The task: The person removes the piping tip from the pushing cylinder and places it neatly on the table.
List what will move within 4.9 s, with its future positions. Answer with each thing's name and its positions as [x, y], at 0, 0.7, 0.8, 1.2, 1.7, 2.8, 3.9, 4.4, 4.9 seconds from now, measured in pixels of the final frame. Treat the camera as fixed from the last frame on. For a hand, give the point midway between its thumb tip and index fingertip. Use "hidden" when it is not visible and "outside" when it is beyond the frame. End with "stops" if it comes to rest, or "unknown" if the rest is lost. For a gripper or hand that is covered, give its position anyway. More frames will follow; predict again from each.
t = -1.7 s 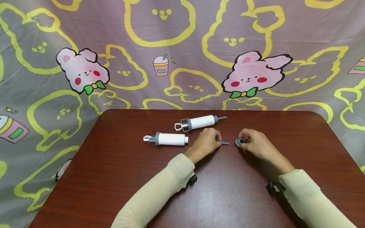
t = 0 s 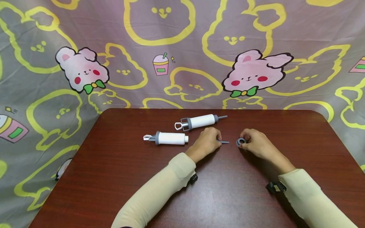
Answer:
left hand: [221, 144] [222, 143] [222, 143] [221, 142] [219, 140] [193, 122] [192, 120] [194, 121] [195, 123]
right hand: [240, 142] [239, 142] [240, 142] [240, 141] [241, 137] [226, 122] [214, 116] [210, 118] [211, 120]

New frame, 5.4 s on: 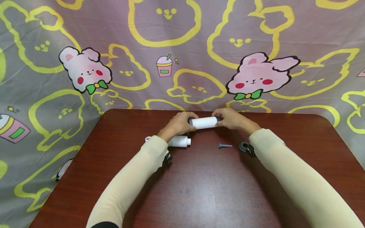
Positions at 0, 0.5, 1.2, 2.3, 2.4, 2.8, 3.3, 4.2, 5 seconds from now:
grey screw collar with long piping tip: [219, 120] [220, 119] [222, 121] [224, 126] [224, 126] [225, 127] stops
left hand: [198, 124] [198, 123] [197, 124] [195, 128] [195, 128] [194, 129] stops
right hand: [214, 122] [214, 121] [219, 123] [221, 128] stops

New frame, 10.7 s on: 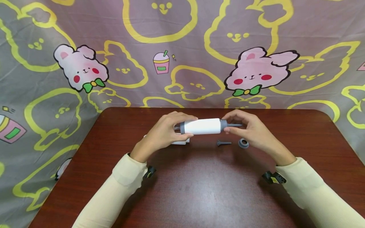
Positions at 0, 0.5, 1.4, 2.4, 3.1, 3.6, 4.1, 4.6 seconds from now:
white piping syringe cylinder with grey plunger: [201, 126] [201, 126] [201, 127] [201, 127] [200, 127] [198, 126] [185, 121] [177, 119]
left hand: [195, 128] [195, 128] [195, 128] [195, 129] [194, 129] [191, 127] [181, 123] [174, 121]

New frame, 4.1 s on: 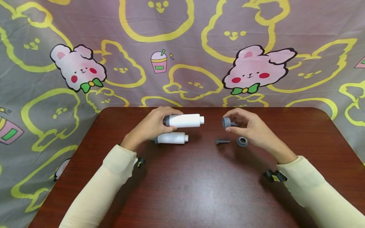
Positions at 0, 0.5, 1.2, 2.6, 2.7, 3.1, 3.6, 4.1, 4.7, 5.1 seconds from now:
white piping syringe cylinder with grey plunger: [184, 120] [175, 119] [173, 121] stops
left hand: [179, 122] [172, 120] [169, 122] [168, 120] stops

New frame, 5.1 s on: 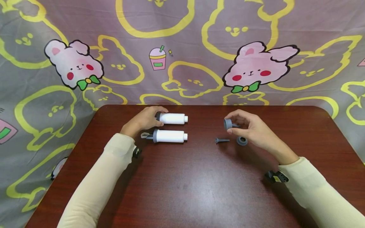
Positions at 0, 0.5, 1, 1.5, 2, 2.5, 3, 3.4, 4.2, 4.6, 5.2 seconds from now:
left hand: [165, 118] [167, 119] [166, 119] [167, 118] [192, 118] [215, 124] [222, 126] [223, 126] [222, 125] [221, 124] [219, 123]

